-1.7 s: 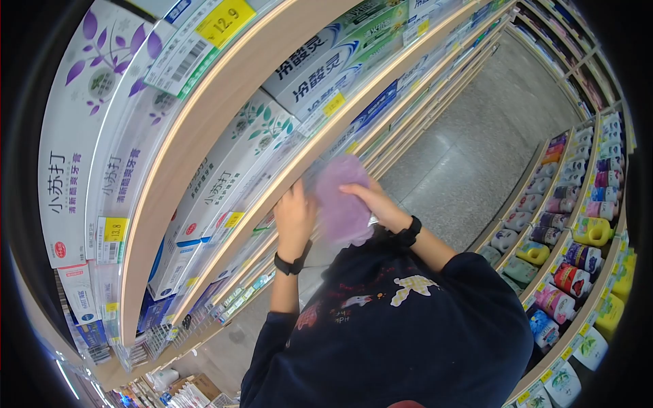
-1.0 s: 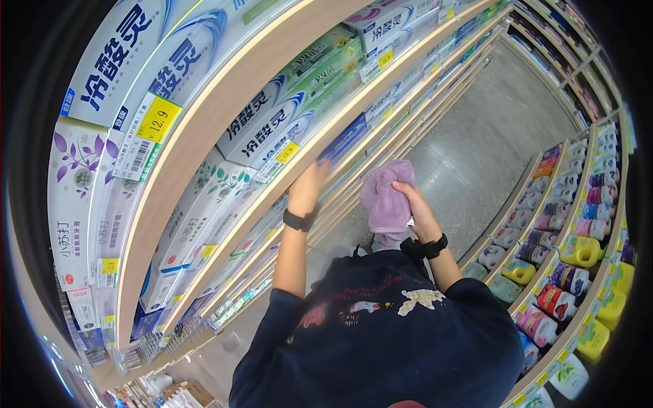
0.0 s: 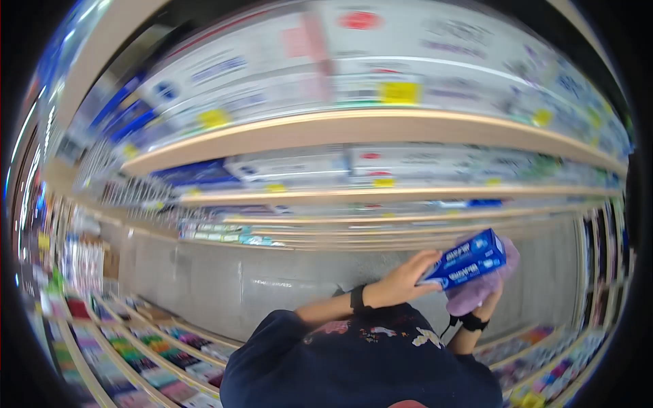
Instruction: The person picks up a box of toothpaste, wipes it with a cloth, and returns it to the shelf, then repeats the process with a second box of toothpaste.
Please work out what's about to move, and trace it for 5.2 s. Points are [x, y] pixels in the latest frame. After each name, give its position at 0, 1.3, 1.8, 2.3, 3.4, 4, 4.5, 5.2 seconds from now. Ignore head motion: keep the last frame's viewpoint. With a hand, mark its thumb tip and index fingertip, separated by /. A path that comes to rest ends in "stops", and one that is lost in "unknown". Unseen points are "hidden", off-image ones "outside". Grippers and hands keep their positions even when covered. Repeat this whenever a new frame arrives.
purple cloth: [480, 288] [202, 280] [134, 259] [112, 239] [84, 252] [93, 222] [84, 234] [82, 233]
blue and white toothpaste box: [457, 265] [176, 266] [129, 263] [114, 248] [86, 255] [95, 227] [82, 242] [73, 239]
left hand: [435, 287]/[438, 251] [167, 284]/[159, 277] [126, 273]/[117, 271] [111, 257]/[100, 257] [88, 258]/[79, 257] [90, 232]/[89, 229] [80, 237]/[77, 242] [73, 233]/[69, 235]
right hand: [486, 275]/[490, 261] [196, 282]/[186, 275] [129, 258]/[126, 251] [109, 241]/[111, 230] [82, 252]/[82, 246] [90, 222]/[93, 219] [83, 237]/[84, 232] [81, 231]/[82, 228]

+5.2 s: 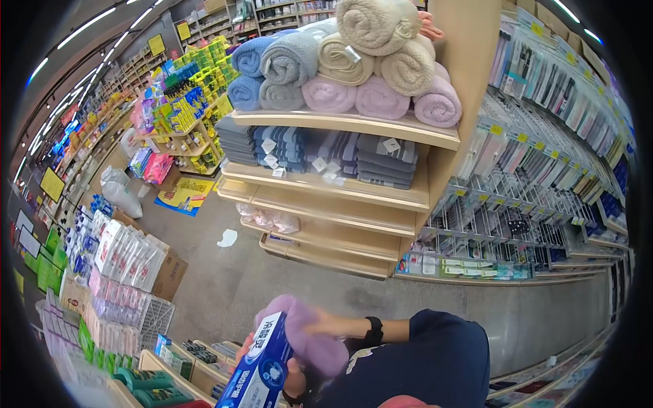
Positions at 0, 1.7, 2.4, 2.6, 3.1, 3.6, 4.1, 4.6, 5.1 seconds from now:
purple cloth: [309, 335] [166, 238] [110, 233] [97, 211] [107, 180] [121, 164] [118, 188] [121, 231] [120, 282]
blue and white toothpaste box: [257, 369] [116, 261] [120, 265] [116, 239] [115, 200] [131, 179] [134, 192] [135, 219] [137, 269]
left hand: [293, 361]/[228, 356] [123, 249]/[115, 252] [123, 254]/[117, 255] [118, 240]/[114, 241] [118, 206]/[113, 194] [130, 186]/[131, 172] [132, 195]/[136, 186] [136, 218]/[134, 216] [140, 264]/[137, 271]
right hand: [300, 330]/[285, 309] [163, 227]/[162, 226] [110, 236]/[109, 222] [99, 220]/[95, 207] [108, 188]/[105, 179] [119, 172]/[121, 160] [117, 187]/[125, 180] [123, 226]/[130, 229] [115, 279]/[128, 300]

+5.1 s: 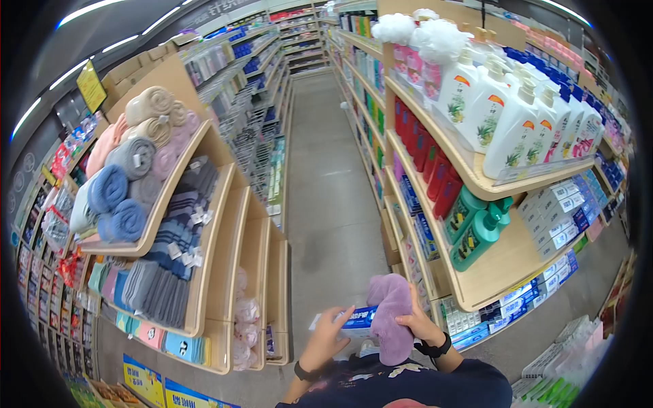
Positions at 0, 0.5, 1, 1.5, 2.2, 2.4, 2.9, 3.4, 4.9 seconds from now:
purple cloth: [392, 316] [409, 261] [364, 168] [328, 149] [317, 103] [313, 99] [307, 85] [299, 71] [312, 58]
blue and white toothpaste box: [354, 322] [373, 256] [319, 145] [302, 122] [302, 98] [302, 94] [297, 81] [293, 73] [299, 56]
left hand: [347, 334]/[352, 306] [363, 265]/[376, 241] [328, 151]/[322, 143] [304, 127]/[296, 120] [296, 94]/[298, 90] [297, 92]/[298, 88] [292, 79]/[295, 73] [285, 68]/[287, 70] [291, 53]/[291, 52]
right hand: [393, 316]/[397, 279] [407, 257]/[411, 239] [376, 160]/[371, 158] [333, 137]/[332, 140] [318, 97]/[312, 102] [312, 93]/[311, 99] [305, 82]/[303, 85] [298, 70]/[297, 73] [311, 56]/[312, 57]

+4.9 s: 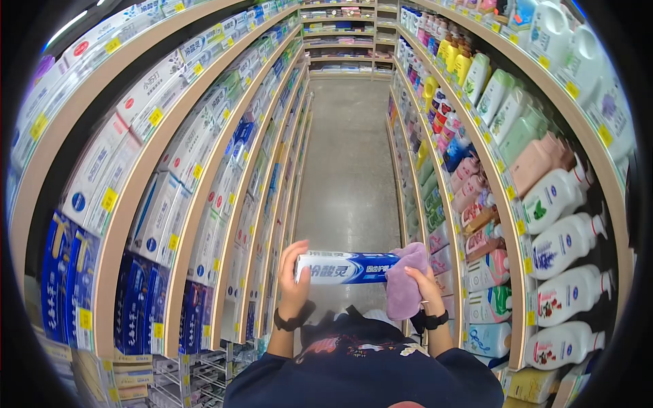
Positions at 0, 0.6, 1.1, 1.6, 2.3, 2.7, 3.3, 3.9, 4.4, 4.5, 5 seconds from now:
purple cloth: [406, 280] [360, 198] [336, 136] [275, 147] [261, 132] [272, 129] [275, 125] stops
blue and white toothpaste box: [352, 268] [316, 185] [302, 129] [296, 139] [282, 134] [292, 134] stops
left hand: [307, 264]/[305, 247] [292, 168]/[285, 163] [302, 111]/[274, 110] [252, 167]/[242, 159] [223, 188]/[217, 185] stops
right hand: [407, 267]/[406, 253] [357, 184]/[352, 185] [329, 128]/[323, 133] [267, 140]/[266, 143] [256, 133]/[261, 133] [269, 129]/[261, 139] [269, 124]/[262, 139] [269, 126]/[262, 139] [267, 124]/[260, 136] [268, 123]/[260, 135] [271, 121]/[264, 130]

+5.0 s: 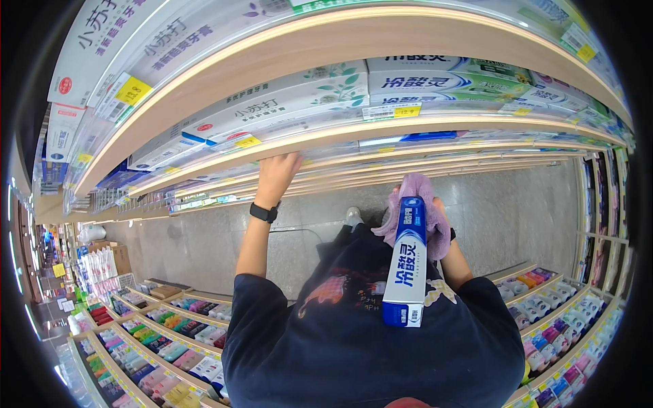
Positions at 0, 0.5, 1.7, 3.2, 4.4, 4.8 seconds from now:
purple cloth: [428, 211] [424, 205] [464, 205] [456, 196] [451, 181] [437, 192]
blue and white toothpaste box: [407, 259] [412, 257] [407, 171] [419, 147] [423, 139] [426, 138]
left hand: [301, 157]/[297, 144] [255, 172]/[240, 156] [381, 194]/[364, 164] [377, 163]/[362, 134] [397, 150]/[401, 126] [405, 138]/[414, 123]
right hand: [434, 203]/[410, 194] [424, 196]/[407, 190] [471, 195]/[469, 176] [459, 191]/[475, 159] [459, 173]/[467, 148] [445, 185]/[457, 156]

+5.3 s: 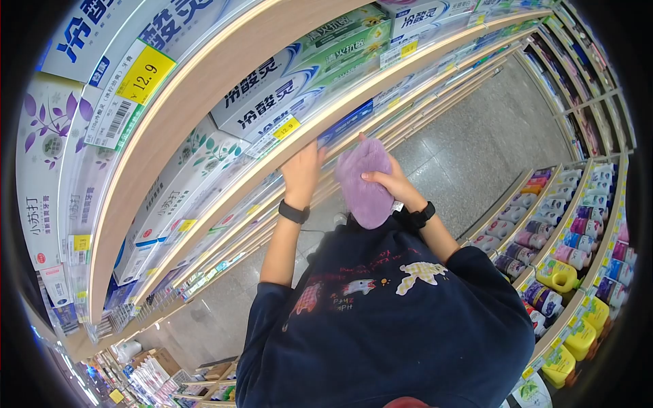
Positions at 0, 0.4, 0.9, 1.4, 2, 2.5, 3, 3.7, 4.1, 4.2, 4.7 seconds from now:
purple cloth: [365, 182] [368, 160] [371, 154] [374, 148] [371, 149] [423, 135] [468, 112] [474, 122] [494, 122] [501, 120] [496, 169]
white and pink toothpaste box: hidden hidden hidden hidden hidden [390, 96] [420, 79] [422, 75] [458, 101] [465, 108] [487, 133]
left hand: [324, 148]/[311, 125] [320, 146]/[310, 124] [318, 145]/[311, 124] [316, 146]/[312, 124] [315, 149]/[313, 127] [372, 120]/[358, 94] [410, 85]/[401, 63] [414, 88]/[406, 64] [444, 117]/[443, 94] [457, 127]/[447, 104] [490, 168]/[460, 142]
right hand: [365, 174]/[363, 138] [374, 149]/[369, 122] [384, 137]/[375, 124] [383, 131]/[378, 115] [383, 135]/[379, 120] [426, 121]/[416, 103] [472, 102]/[459, 86] [481, 111]/[466, 97] [500, 112]/[490, 102] [505, 111]/[496, 101] [497, 157]/[486, 124]

